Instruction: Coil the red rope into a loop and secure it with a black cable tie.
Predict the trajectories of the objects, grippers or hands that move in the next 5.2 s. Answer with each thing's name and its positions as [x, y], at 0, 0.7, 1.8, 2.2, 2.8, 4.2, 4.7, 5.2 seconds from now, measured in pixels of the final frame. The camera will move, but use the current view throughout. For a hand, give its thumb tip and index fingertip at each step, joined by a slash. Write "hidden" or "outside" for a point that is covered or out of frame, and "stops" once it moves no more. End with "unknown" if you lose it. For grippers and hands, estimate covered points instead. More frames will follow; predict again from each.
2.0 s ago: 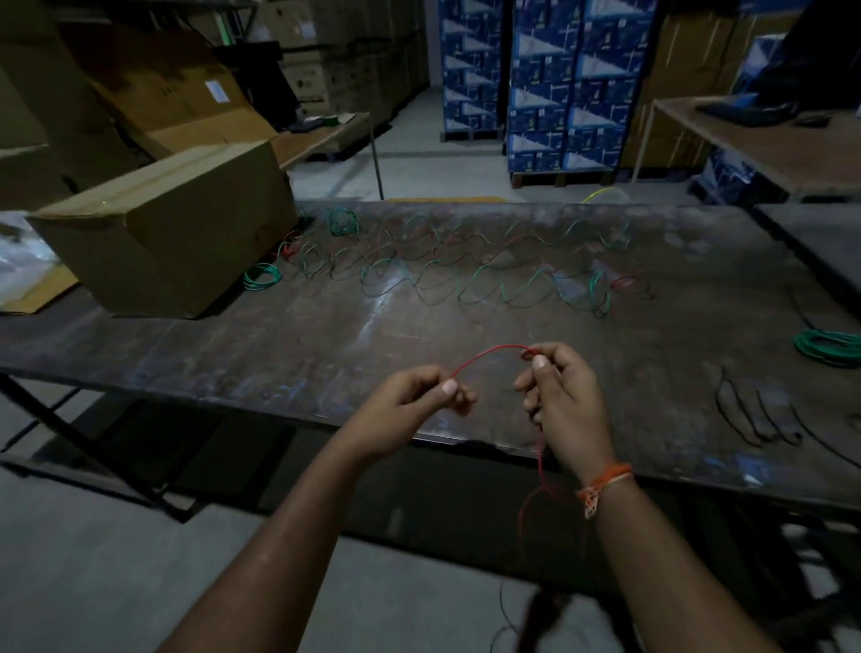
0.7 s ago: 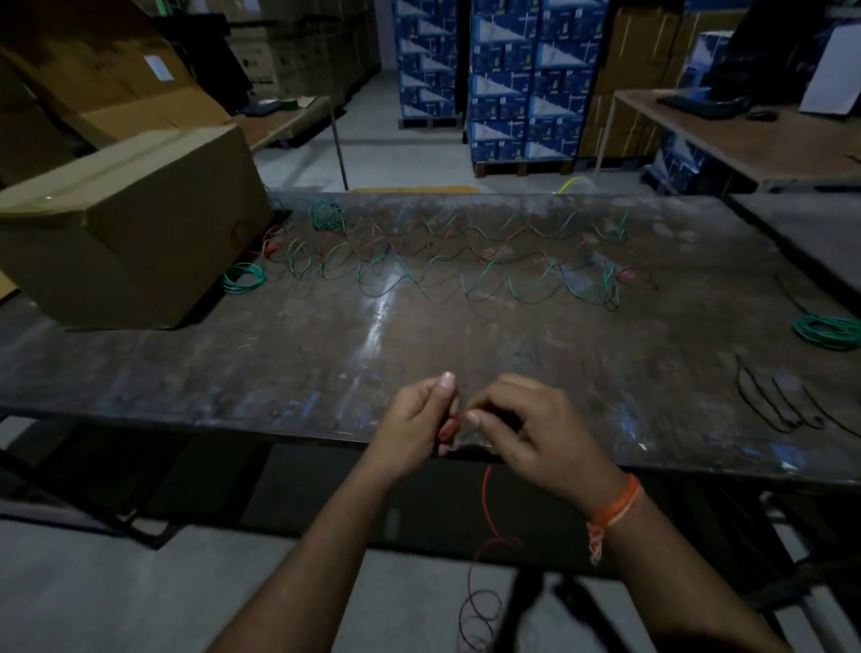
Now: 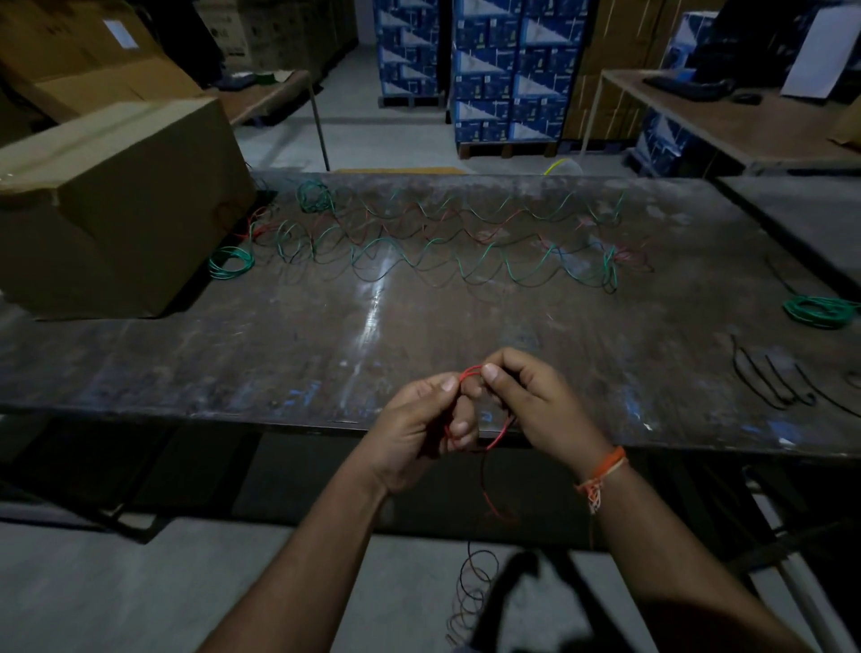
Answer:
thin red rope: [482, 411] [449, 410] [511, 434] [564, 437] [523, 449] [506, 452] [512, 465] [459, 419]
left hand: [460, 380]/[478, 395] [432, 380]/[455, 400] [500, 404]/[502, 421] [563, 430]/[552, 447] [501, 439]/[507, 437] [484, 424]/[495, 446] [493, 427]/[503, 451] [437, 394]/[449, 397]
right hand: [484, 368]/[485, 390] [465, 369]/[459, 369] [518, 379]/[517, 394] [587, 411]/[590, 426] [605, 499]/[614, 513] [515, 401]/[528, 436] [523, 412]/[537, 447] [547, 462]/[542, 462]

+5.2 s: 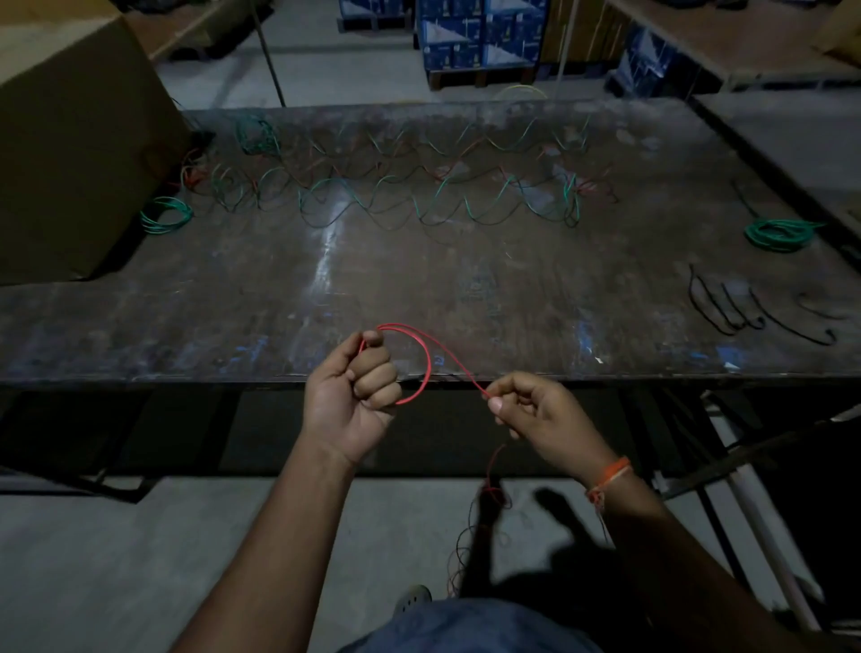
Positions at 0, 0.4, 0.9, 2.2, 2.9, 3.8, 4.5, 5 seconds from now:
thin red rope: [400, 364] [371, 354] [414, 367] [376, 365] [423, 420] [400, 402] [381, 420] [406, 439]
left hand: [375, 339]/[383, 341] [339, 338]/[338, 338] [410, 338]/[426, 363] [335, 345]/[343, 351] [405, 382]/[401, 415] [356, 360]/[354, 395] [342, 380]/[334, 413] [379, 390]/[377, 425]
right hand: [493, 400]/[488, 400] [514, 403]/[503, 395] [433, 355]/[423, 345] [485, 427]/[481, 429] [465, 389]/[461, 387] [446, 435]/[444, 448] [472, 449]/[475, 456] [466, 456]/[470, 471]

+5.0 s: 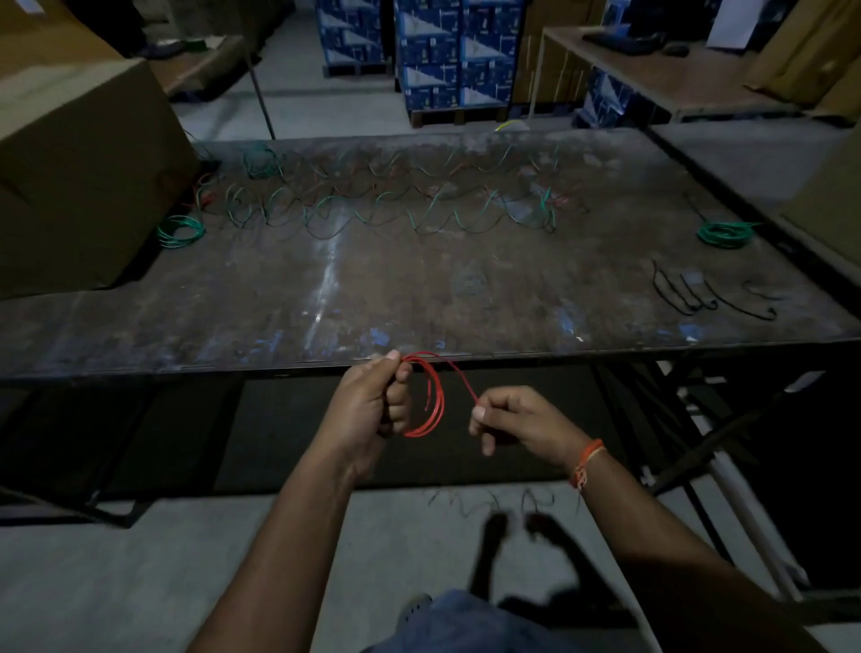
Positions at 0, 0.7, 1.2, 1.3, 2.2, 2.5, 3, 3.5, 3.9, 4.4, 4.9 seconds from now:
thin red rope: [421, 396] [446, 441] [463, 444] [474, 447] [468, 374] [455, 335] [453, 306] [446, 305] [432, 312] [449, 322] [441, 350]
left hand: [398, 352]/[399, 377] [413, 418]/[440, 419] [420, 411]/[453, 410] [444, 414]/[476, 417] [431, 336]/[446, 358] [431, 306]/[440, 325] [432, 276]/[431, 292] [414, 280]/[421, 288] [397, 291]/[417, 296] [434, 302]/[452, 326] [409, 316]/[428, 338]
right hand: [472, 412]/[475, 429] [559, 475]/[556, 479] [551, 504]/[544, 498] [545, 498]/[534, 488] [482, 343]/[475, 361] [473, 294]/[477, 321] [478, 266]/[472, 299] [528, 338]/[530, 330] [499, 363]/[496, 368] [476, 317]/[466, 306] [436, 310]/[438, 308]

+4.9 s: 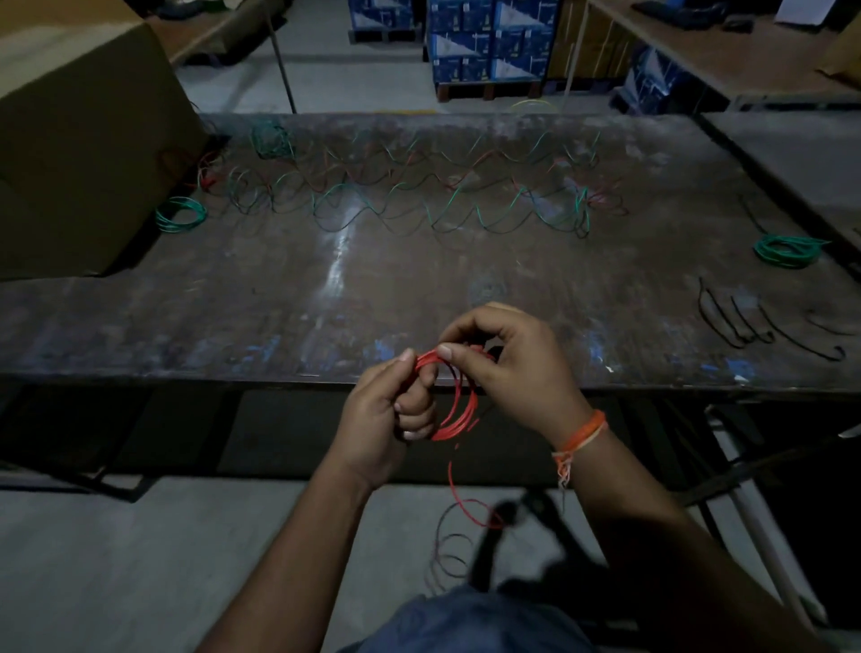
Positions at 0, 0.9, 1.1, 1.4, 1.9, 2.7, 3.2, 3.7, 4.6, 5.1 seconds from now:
thin red rope: [447, 394] [378, 424] [373, 417] [379, 412] [350, 384] [394, 423] [439, 415] [539, 420] [537, 403] [462, 362]
left hand: [412, 350]/[433, 379] [354, 386]/[377, 415] [353, 385]/[361, 407] [353, 378]/[349, 393] [322, 360]/[327, 368] [381, 376]/[391, 412] [418, 371]/[432, 399] [510, 398]/[545, 410] [505, 369]/[517, 391] [421, 339]/[438, 351]
right hand: [444, 346]/[447, 343] [401, 375]/[407, 409] [397, 367]/[403, 403] [405, 380]/[404, 403] [441, 434]/[435, 437] [401, 385]/[402, 363] [443, 361]/[436, 397] [529, 349]/[538, 395] [558, 377]/[553, 407] [548, 406]/[543, 407]

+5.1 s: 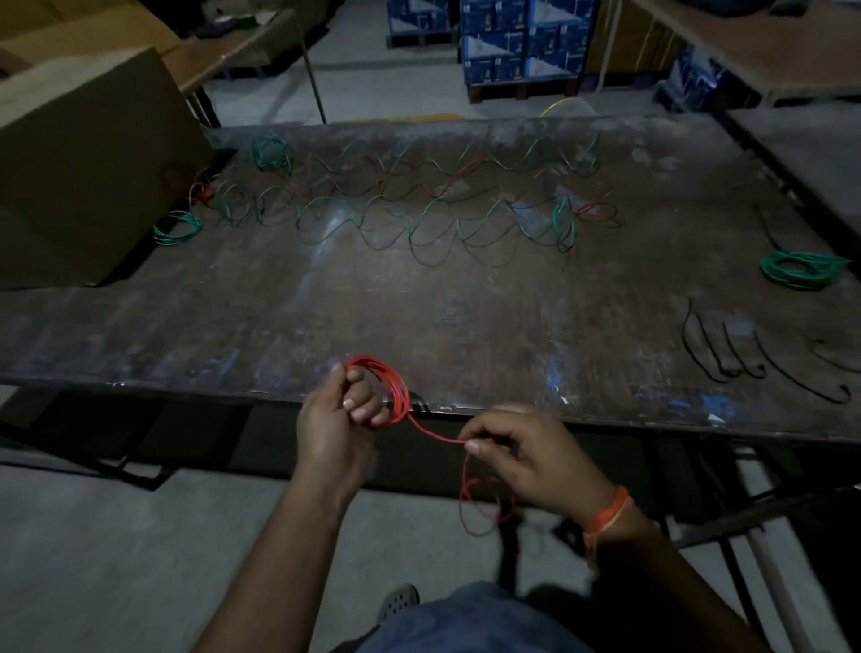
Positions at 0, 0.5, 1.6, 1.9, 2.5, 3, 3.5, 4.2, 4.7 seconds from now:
thin red rope: [379, 390] [398, 395] [397, 409] [393, 417] [354, 391] [355, 389] [401, 416] [386, 410] [385, 413]
left hand: [345, 363]/[355, 378] [384, 369]/[394, 406] [373, 375]/[388, 396] [369, 376]/[379, 406] [321, 367]/[319, 382] [349, 367]/[367, 403] [369, 379]/[377, 421] [347, 367]/[361, 399] [359, 385]/[372, 402]
right hand: [465, 442]/[462, 443] [393, 401]/[397, 394] [410, 353]/[416, 391] [406, 364]/[415, 401] [439, 444]/[436, 429] [374, 411]/[381, 412] [398, 376]/[404, 368] [399, 397]/[386, 374] [403, 375]/[382, 378]

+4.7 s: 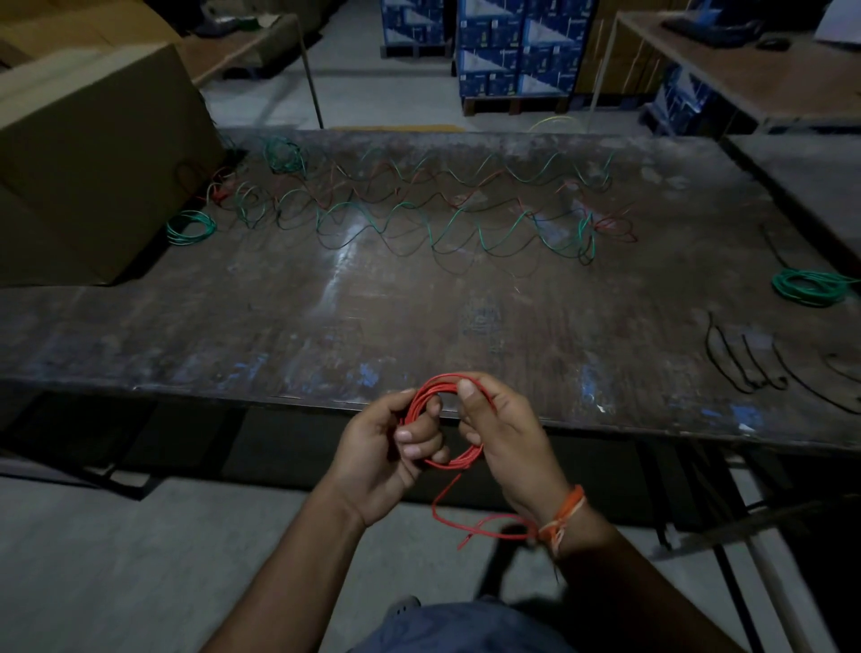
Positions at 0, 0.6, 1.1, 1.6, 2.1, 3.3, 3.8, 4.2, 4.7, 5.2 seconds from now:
thin red rope: [445, 420] [395, 402] [355, 383] [422, 403] [438, 435] [407, 405] [398, 417] [402, 415] [407, 397] [471, 375]
left hand: [417, 391]/[437, 409] [361, 377]/[366, 393] [317, 365]/[325, 377] [406, 370]/[423, 411] [415, 389]/[422, 432] [366, 375]/[379, 401] [366, 378]/[377, 406] [380, 377]/[396, 401] [400, 389]/[409, 373] [451, 343]/[473, 340]
right hand: [463, 382]/[439, 385] [459, 407]/[444, 412] [482, 437]/[486, 441] [433, 389]/[440, 397] [460, 347]/[466, 361] [450, 441]/[438, 457] [423, 396]/[415, 378] [429, 382]/[420, 364] [443, 370]/[421, 365] [498, 362]/[485, 343]

